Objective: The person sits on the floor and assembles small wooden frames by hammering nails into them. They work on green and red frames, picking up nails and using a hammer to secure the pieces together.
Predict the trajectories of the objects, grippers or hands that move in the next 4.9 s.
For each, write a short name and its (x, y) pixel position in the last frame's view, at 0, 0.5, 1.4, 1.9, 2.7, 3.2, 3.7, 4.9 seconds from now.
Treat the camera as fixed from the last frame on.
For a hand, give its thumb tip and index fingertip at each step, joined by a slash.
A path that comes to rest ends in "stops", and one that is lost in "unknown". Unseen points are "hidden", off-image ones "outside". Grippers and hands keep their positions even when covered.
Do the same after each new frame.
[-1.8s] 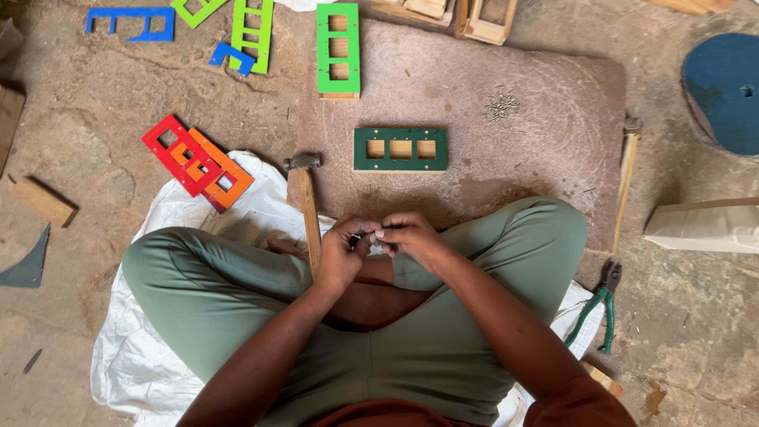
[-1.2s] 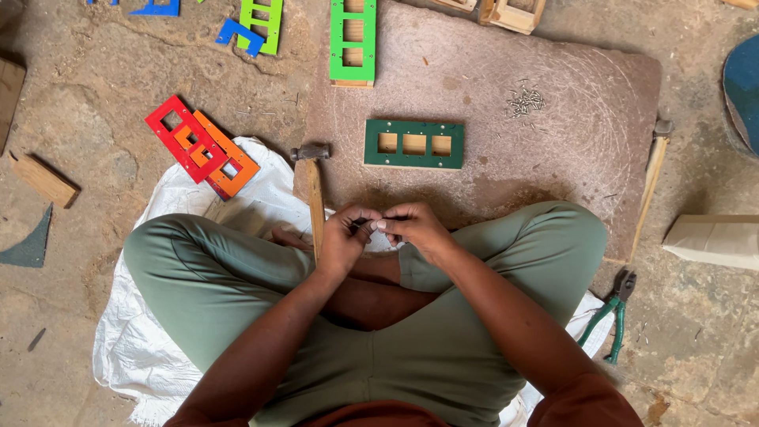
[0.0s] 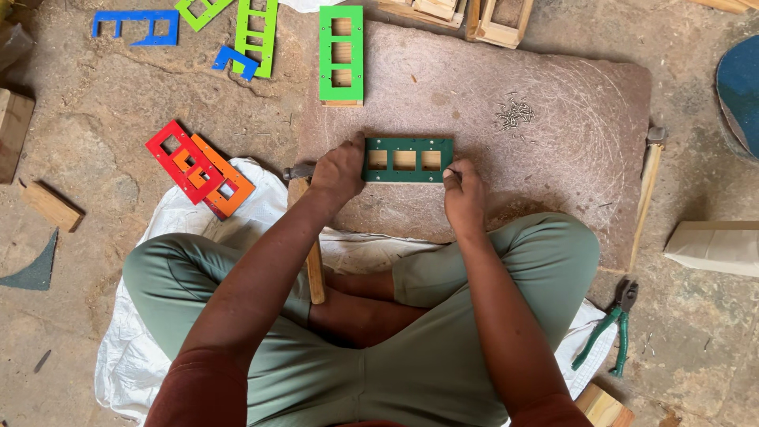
small metal nail: (447, 172) (442, 175) (397, 178) (373, 175) stops
left hand: (356, 174)/(355, 131) (353, 176)/(355, 133) (354, 176)/(357, 143) (355, 175)/(355, 142) (355, 177)/(354, 141) (355, 177)/(356, 138) (356, 177)/(356, 140) (351, 194)/(338, 131)
right hand: (446, 170)/(450, 169) (443, 174)/(446, 171) (399, 178)/(402, 173) (377, 182)/(373, 175) stops

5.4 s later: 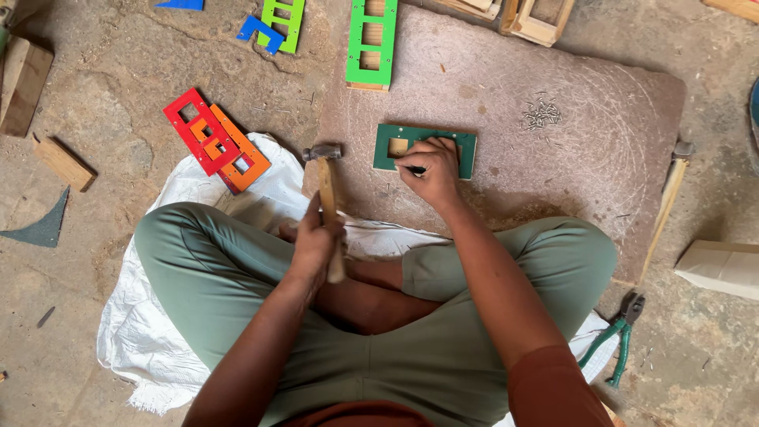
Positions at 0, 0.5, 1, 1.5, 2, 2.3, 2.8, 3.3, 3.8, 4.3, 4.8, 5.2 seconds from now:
wooden-handled hammer: (327, 199) (339, 186) (350, 183) (355, 185) (346, 201) (354, 202) (351, 194) (352, 198) (365, 193) (369, 195) stops
left hand: (342, 222)/(325, 191) (351, 210)/(332, 171) (359, 207)/(341, 171) (363, 213)/(347, 174) (356, 225)/(338, 186) (362, 226)/(346, 188) (359, 220)/(341, 182) (355, 231)/(338, 183) (350, 243)/(360, 197) (351, 242)/(363, 204) stops

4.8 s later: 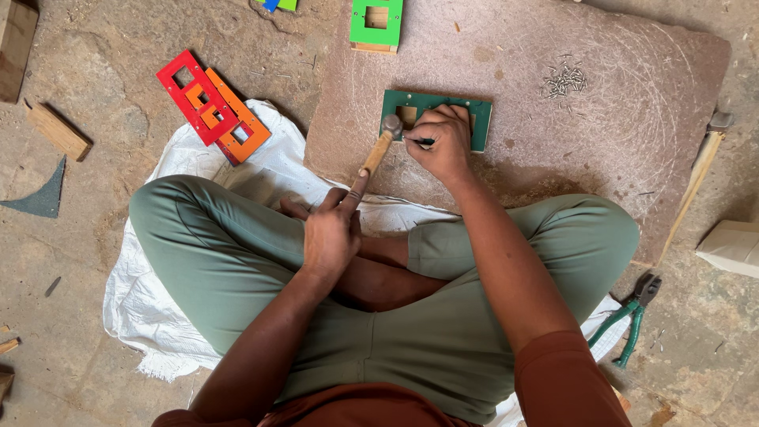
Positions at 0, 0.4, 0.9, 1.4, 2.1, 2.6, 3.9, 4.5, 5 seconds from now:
wooden-handled hammer: (370, 166) (372, 166) (366, 160) (373, 164) (367, 161) (340, 157) (325, 170) (329, 175) (358, 156)
small metal nail: (403, 136) (405, 137) (405, 135) (404, 136) (404, 135) (391, 126) stops
left hand: (352, 215)/(364, 173) (353, 214)/(366, 174) (352, 208)/(361, 168) (353, 213)/(366, 174) (350, 211)/(363, 171) (333, 214)/(332, 167) (323, 209)/(314, 161) (334, 206)/(317, 161) (348, 208)/(351, 156)
right hand: (407, 142)/(409, 140) (407, 142)/(410, 140) (407, 141)/(410, 140) (407, 141)/(410, 139) (407, 141)/(408, 139) (416, 140)/(415, 107) (415, 143)/(423, 81) stops

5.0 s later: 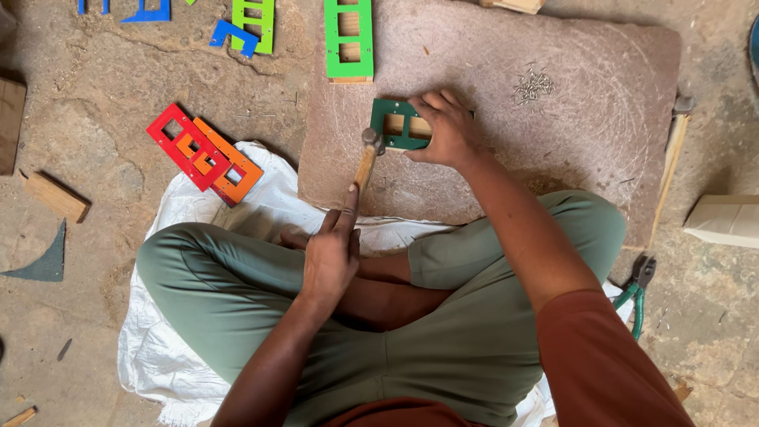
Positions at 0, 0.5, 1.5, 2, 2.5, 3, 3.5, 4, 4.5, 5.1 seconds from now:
wooden-handled hammer: (361, 180) (374, 169) (371, 178) (351, 161) (369, 168) (331, 189) (229, 239) (228, 247) (232, 245) (235, 234)
dark green wooden frame with three windows: (420, 127) (419, 128) (415, 127) (415, 123) (415, 126) (415, 123) (392, 130) (374, 137) stops
left hand: (356, 231)/(353, 181) (366, 212)/(368, 166) (355, 229)/(368, 178) (343, 215)/(349, 166) (351, 218)/(362, 175) (328, 250)/(324, 203) (261, 281)/(222, 245) (256, 283)/(217, 247) (257, 280)/(220, 243) (259, 274)/(225, 234)
right hand: (411, 157)/(412, 102) (410, 157)/(413, 101) (408, 155)/(409, 102) (408, 153)/(409, 98) (407, 152)/(409, 96) (408, 153)/(408, 96) (385, 163)/(383, 104) (387, 174)/(383, 107) (396, 170)/(383, 108) (435, 130)/(448, 82)

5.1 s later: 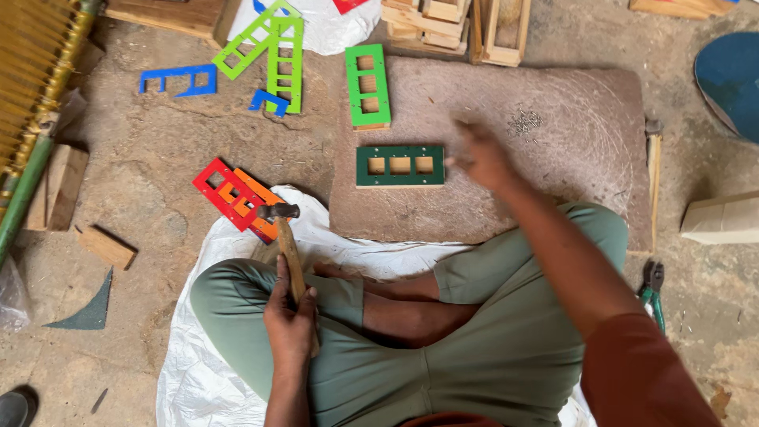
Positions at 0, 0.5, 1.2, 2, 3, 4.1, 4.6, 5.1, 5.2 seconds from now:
wooden-handled hammer: (289, 256) (300, 264) (325, 254) (337, 253) (377, 227) (391, 221) (377, 224) (394, 210) (397, 206)
left hand: (311, 292)/(280, 257) (324, 296)/(290, 263) (341, 273)/(312, 244) (351, 269)/(327, 241) (379, 274)/(370, 232) (388, 274)/(383, 234) (374, 269)/(372, 235) (388, 256)/(391, 214) (391, 255)/(393, 213)
right hand: (451, 159)/(457, 120) (531, 136)/(533, 132) (536, 140)/(540, 129) (422, 185)/(420, 181) (423, 182)/(424, 176) (423, 193)/(423, 187) (418, 189)/(419, 176) (419, 188)/(418, 182) (418, 192)/(418, 187)

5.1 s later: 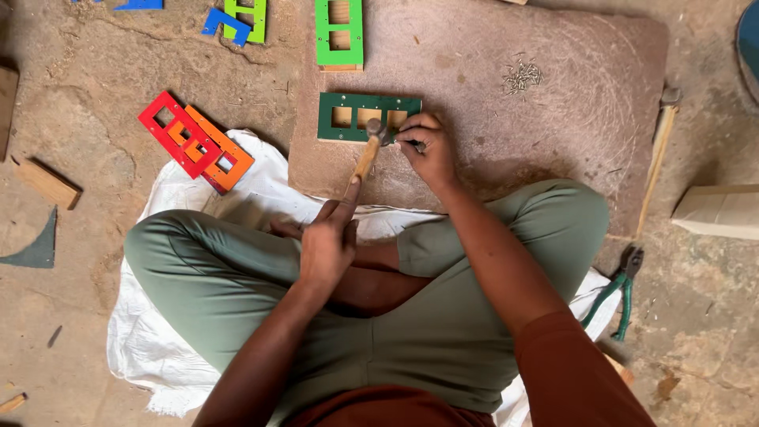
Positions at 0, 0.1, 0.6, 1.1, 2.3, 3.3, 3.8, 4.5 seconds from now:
left hand: (350, 221)/(356, 175) (354, 220)/(358, 174) (356, 219)/(365, 180) (355, 219)/(365, 183) (354, 221)/(366, 184) (353, 221)/(366, 183) (350, 220)/(360, 182) (350, 232)/(360, 191)
right hand: (399, 141)/(399, 134) (398, 146)/(397, 140) (398, 150)/(398, 144) (399, 151)/(400, 147) (400, 153)/(401, 150) (399, 153)/(401, 150) (398, 154)/(400, 150) (402, 161)/(413, 106)

